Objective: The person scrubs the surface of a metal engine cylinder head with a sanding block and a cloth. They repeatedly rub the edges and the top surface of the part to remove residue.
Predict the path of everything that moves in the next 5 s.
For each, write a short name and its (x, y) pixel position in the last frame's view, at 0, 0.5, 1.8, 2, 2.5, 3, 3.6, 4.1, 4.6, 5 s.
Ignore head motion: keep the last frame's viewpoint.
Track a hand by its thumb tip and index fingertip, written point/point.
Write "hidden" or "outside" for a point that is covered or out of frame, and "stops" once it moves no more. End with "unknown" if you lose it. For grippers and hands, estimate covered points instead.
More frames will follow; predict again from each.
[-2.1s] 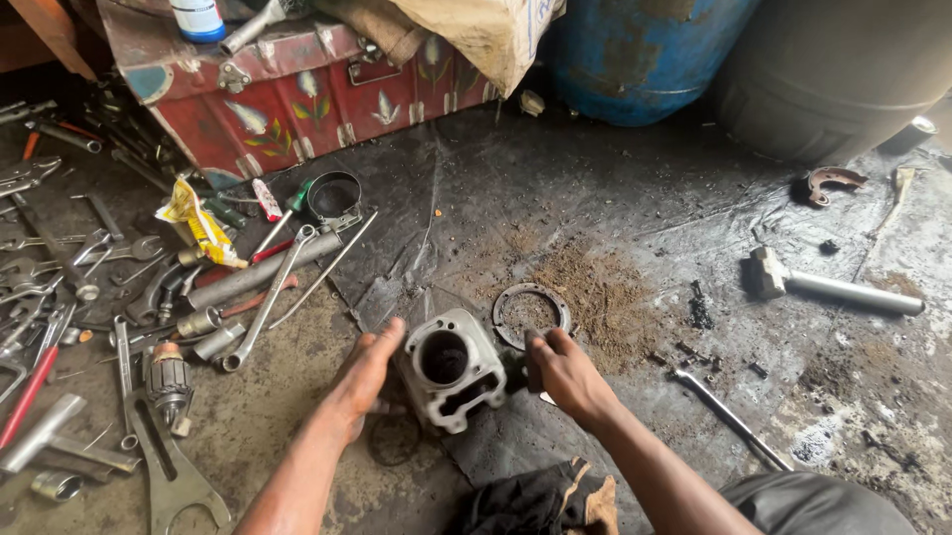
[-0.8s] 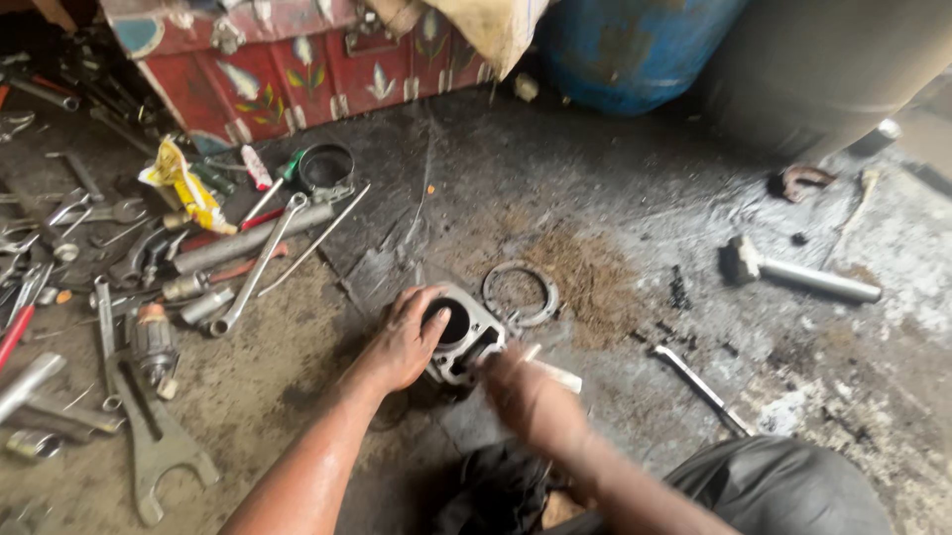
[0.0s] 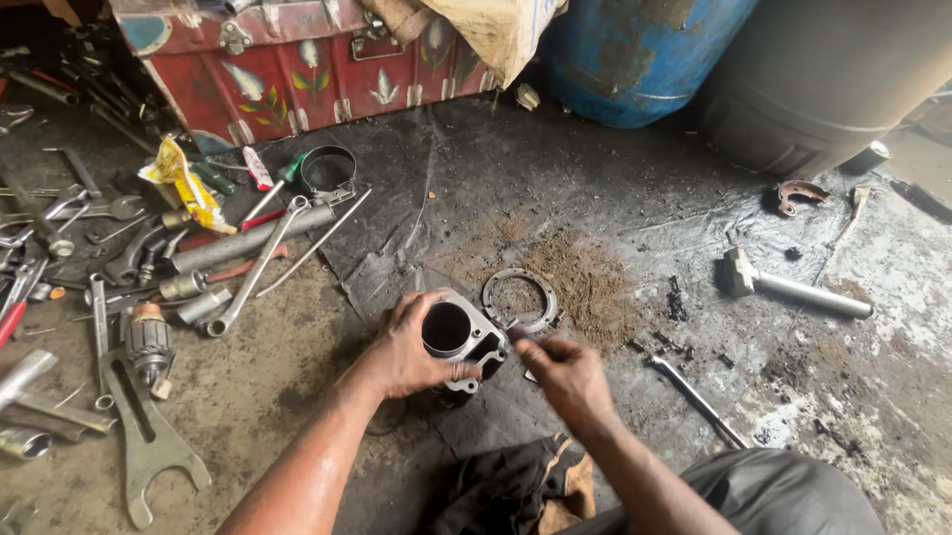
small dark sanding piece: (510, 339) (505, 328) (452, 295) (502, 340) (490, 337) (493, 344) (494, 341) (488, 347) (484, 351) (466, 354)
left hand: (474, 374)/(441, 289) (473, 395)/(444, 291) (473, 397)/(412, 273) (471, 396)/(415, 272) (449, 411)/(430, 278) (463, 404)/(435, 294) (476, 394)/(436, 294) (473, 395)/(438, 295) stops
right hand: (524, 350)/(525, 353) (500, 332)/(503, 347) (464, 303)/(469, 295) (504, 351)/(509, 352) (504, 348)/(490, 341) (510, 358)/(479, 355) (527, 346)/(491, 332) (522, 344)/(496, 329) (494, 353)/(485, 352) (478, 355)/(471, 350)

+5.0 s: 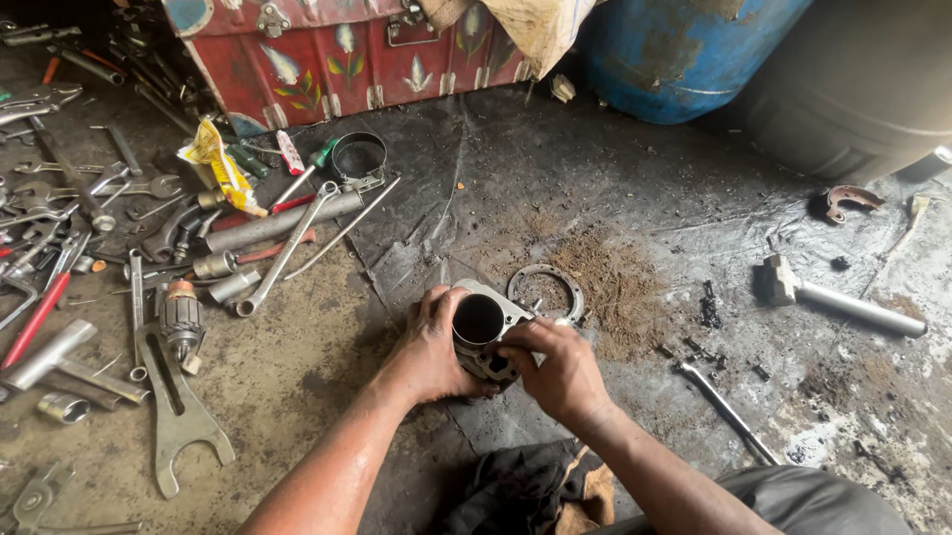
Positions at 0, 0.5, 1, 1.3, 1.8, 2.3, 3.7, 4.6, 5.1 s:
metal engine cylinder block: (485, 333) (479, 329) (489, 335) (485, 333) (489, 332) (480, 327) (484, 327) (502, 324) (502, 323)
small dark sanding piece: (492, 349) (495, 349) (499, 348) (502, 346) (507, 341) hidden hidden (527, 319) (516, 341)
left hand: (493, 394)/(463, 285) (486, 393)/(459, 284) (484, 397)/(460, 285) (486, 399)/(462, 286) (484, 396)/(458, 287) (486, 394)/(457, 283) (489, 392)/(455, 280) (520, 385)/(481, 286) (520, 380)/(480, 279)
right hand: (505, 351)/(498, 346) (487, 353)/(482, 347) (531, 339)/(502, 331) (513, 342)/(480, 341) (539, 332)/(505, 338) (498, 351)/(471, 351) (509, 334)/(489, 337) (535, 333)/(525, 323) (528, 341)/(518, 336)

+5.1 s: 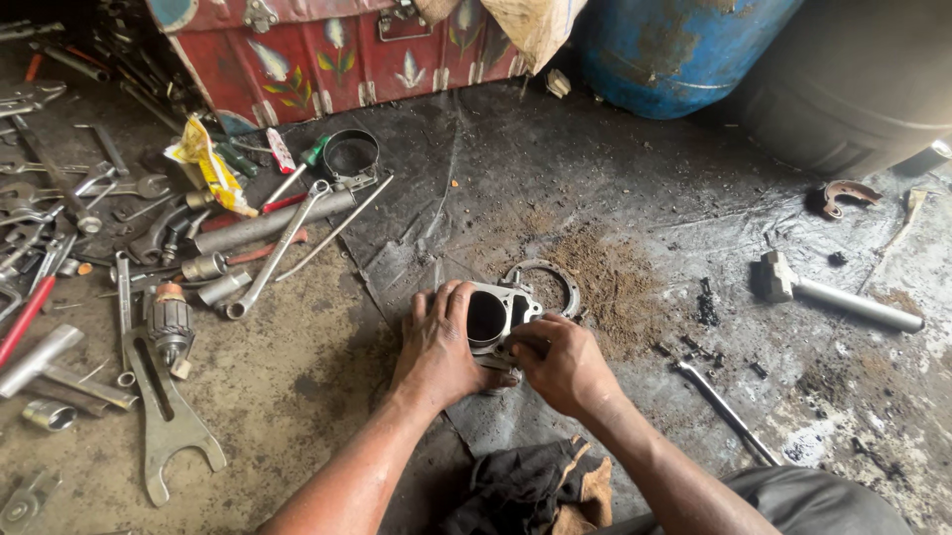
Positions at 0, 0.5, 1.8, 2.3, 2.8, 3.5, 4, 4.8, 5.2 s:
small dark sanding piece: (510, 343) (529, 337) (523, 329) (528, 343) hidden hidden (558, 344) (528, 333) (551, 340)
left hand: (514, 382)/(473, 281) (508, 391)/(469, 281) (514, 382)/(472, 289) (514, 388)/(474, 288) (513, 389)/(476, 293) stops
right hand: (522, 343)/(512, 339) (534, 350)/(533, 342) (525, 338)/(527, 335) (526, 342)/(536, 346) (516, 322)/(528, 328) (519, 331)/(526, 336) (564, 360)/(561, 339) (549, 339)/(547, 329) (545, 346)/(553, 342)

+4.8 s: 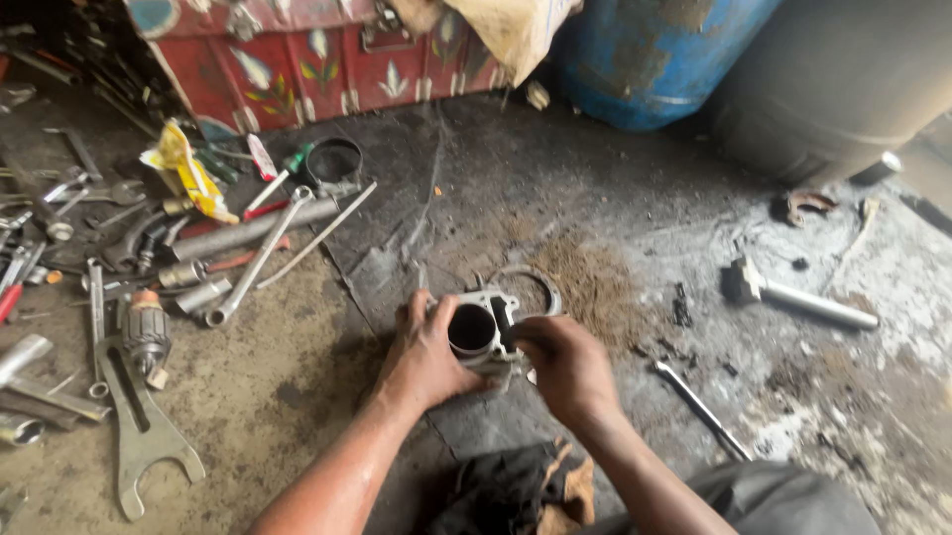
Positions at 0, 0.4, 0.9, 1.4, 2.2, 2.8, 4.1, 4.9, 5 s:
small dark sanding piece: (509, 337) (532, 343) (512, 341) (553, 315) (518, 349) (514, 348) hidden hidden (514, 353)
right hand: (530, 343)/(527, 333) (525, 350)/(533, 346) (528, 342)/(535, 338) (554, 323)/(548, 311) (561, 350)/(527, 348) (555, 361)/(526, 352) (526, 339)/(509, 334) (540, 347)/(512, 335) (549, 361)/(514, 352)

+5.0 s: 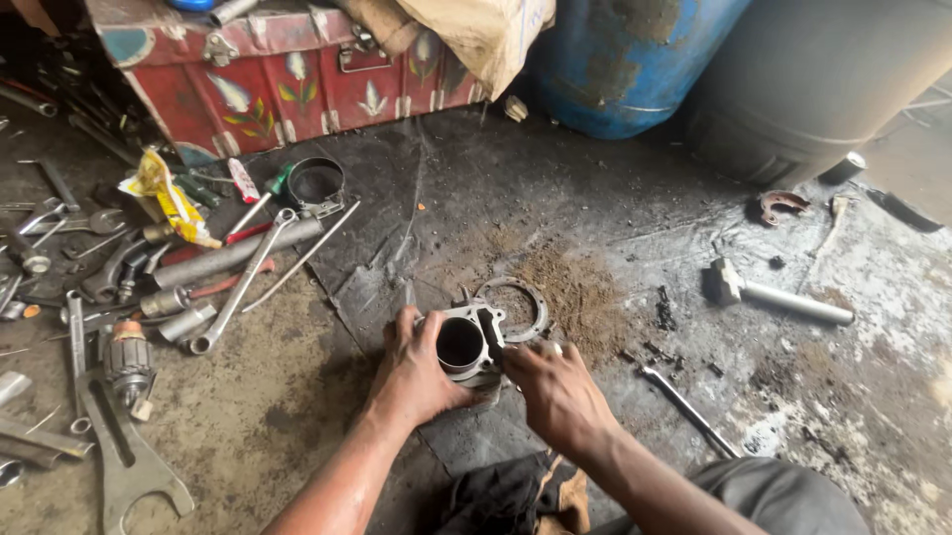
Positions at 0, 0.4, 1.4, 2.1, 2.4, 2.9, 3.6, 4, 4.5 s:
small dark sanding piece: (503, 357) (508, 352) (521, 341) (519, 343) (521, 341) (523, 352) (511, 350) (506, 352) (495, 346)
right hand: (537, 362)/(502, 355) (550, 382)/(514, 392) (527, 341)/(532, 335) (522, 345)/(527, 340) (521, 345)/(526, 337) (524, 361)/(522, 352) (511, 356)/(514, 349) (504, 359)/(505, 353) (499, 348)/(506, 344)

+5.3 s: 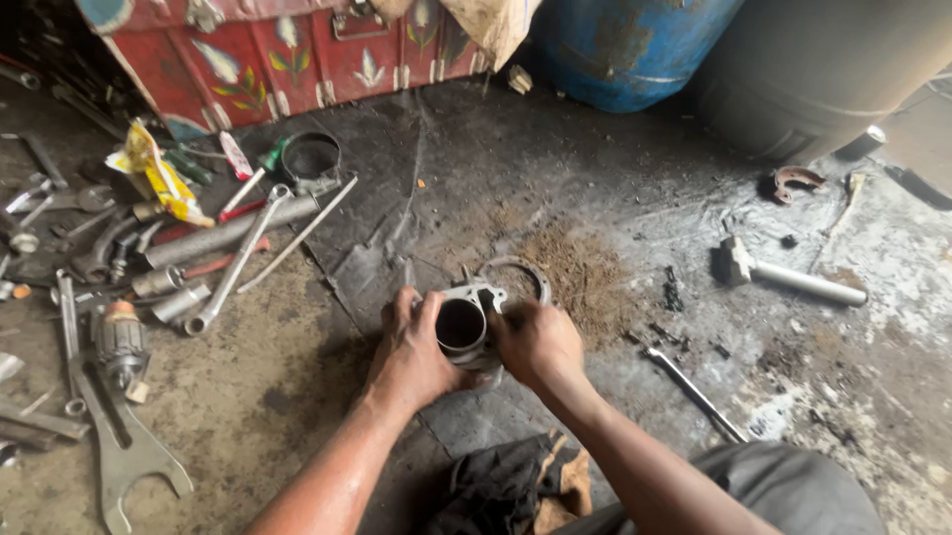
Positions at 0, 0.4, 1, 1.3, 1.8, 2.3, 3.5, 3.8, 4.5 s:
metal engine cylinder block: (467, 327) (469, 327) (467, 322) (469, 324) (474, 326) (476, 335) (477, 331) (478, 334) (470, 349)
small dark sanding piece: hidden hidden hidden hidden (503, 348) (502, 355) (516, 334) hidden hidden
black and tan cloth: (518, 481) (518, 481) (518, 481) (518, 481) (518, 481) (518, 481) (518, 481) (518, 481) (532, 429)
left hand: (490, 376)/(446, 294) (490, 382)/(442, 289) (491, 377)/(446, 289) (488, 381)/(445, 292) (482, 378)/(448, 290) (494, 390)/(458, 299) (488, 388)/(455, 301) (490, 393)/(451, 298) (446, 326)/(438, 301)
right hand: (491, 318)/(506, 316) (493, 331)/(508, 334) (489, 310)/(502, 315) (488, 300)/(502, 310) (519, 346)/(505, 345) (531, 348)/(502, 353) (553, 346)/(516, 334) (580, 388)/(552, 392) (546, 384)/(530, 374)

